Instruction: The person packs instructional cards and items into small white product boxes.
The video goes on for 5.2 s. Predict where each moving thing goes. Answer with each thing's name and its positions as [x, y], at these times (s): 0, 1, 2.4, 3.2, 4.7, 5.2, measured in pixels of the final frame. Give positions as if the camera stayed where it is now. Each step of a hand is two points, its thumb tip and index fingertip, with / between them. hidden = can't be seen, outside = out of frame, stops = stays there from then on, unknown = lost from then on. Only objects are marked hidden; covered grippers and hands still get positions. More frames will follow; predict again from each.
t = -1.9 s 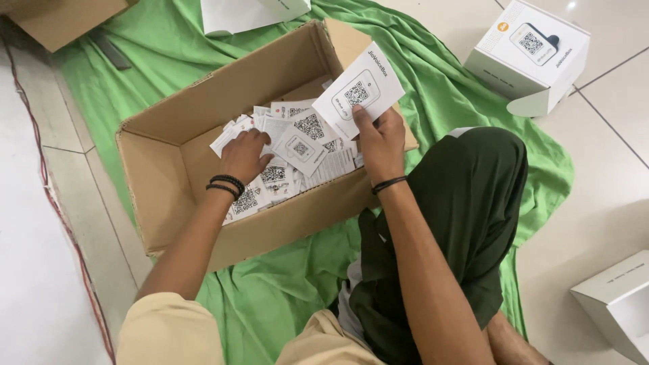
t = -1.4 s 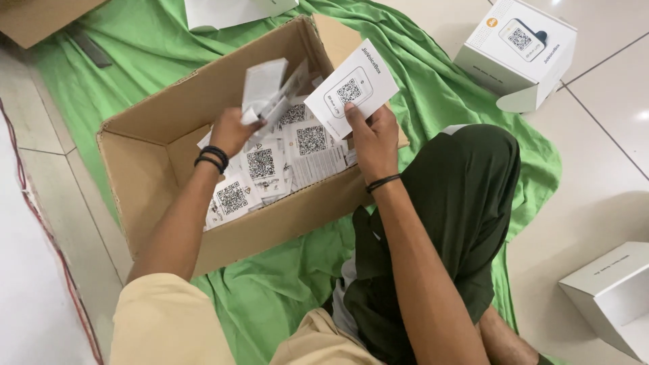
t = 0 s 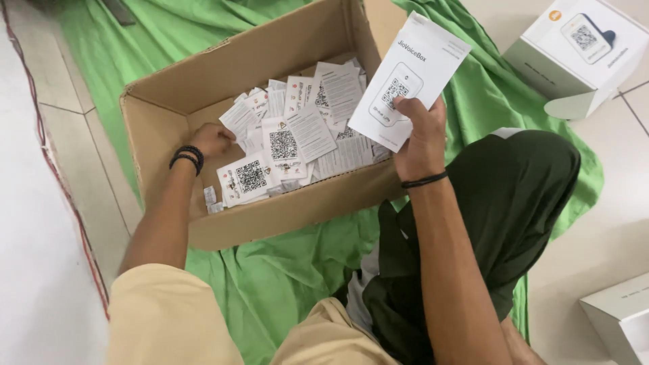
JioVoiceBox instruction cards: [408, 83] [572, 134] [625, 328] [625, 328] [625, 328] hidden
small clear packet: hidden [575, 122] outside outside hidden hidden
white folded cardboard insert with slot: hidden hidden hidden outside [621, 297] [611, 297]
left hand: [227, 141]/[228, 135] [567, 122]/[544, 112] outside outside [608, 312]/[621, 285] outside
right hand: [399, 102]/[402, 77] [559, 153]/[536, 127] outside outside outside outside

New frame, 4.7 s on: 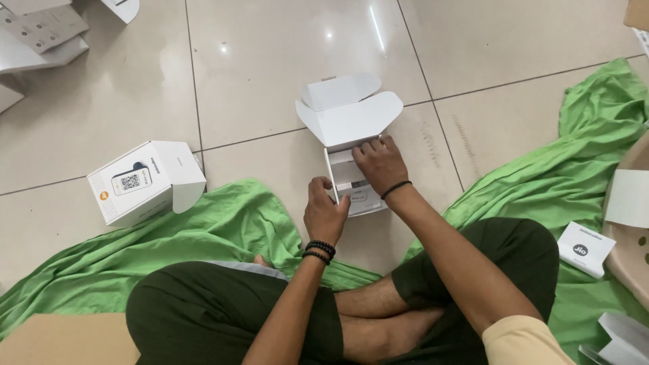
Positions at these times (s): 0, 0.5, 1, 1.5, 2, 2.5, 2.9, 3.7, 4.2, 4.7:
white cardboard insert with round hole: hidden hidden outside outside outside outside [494, 207] [371, 162] [363, 156] [358, 143]
left hand: [349, 196]/[328, 185] [454, 218]/[444, 190] outside outside outside outside [463, 221]/[460, 163] [354, 176]/[335, 133] [346, 181]/[326, 134] [339, 165]/[320, 119]
right hand: [364, 156]/[363, 155] [498, 248]/[505, 235] outside outside outside outside [533, 230]/[577, 179] [390, 149]/[392, 126] [379, 138]/[379, 124] [375, 124]/[377, 115]

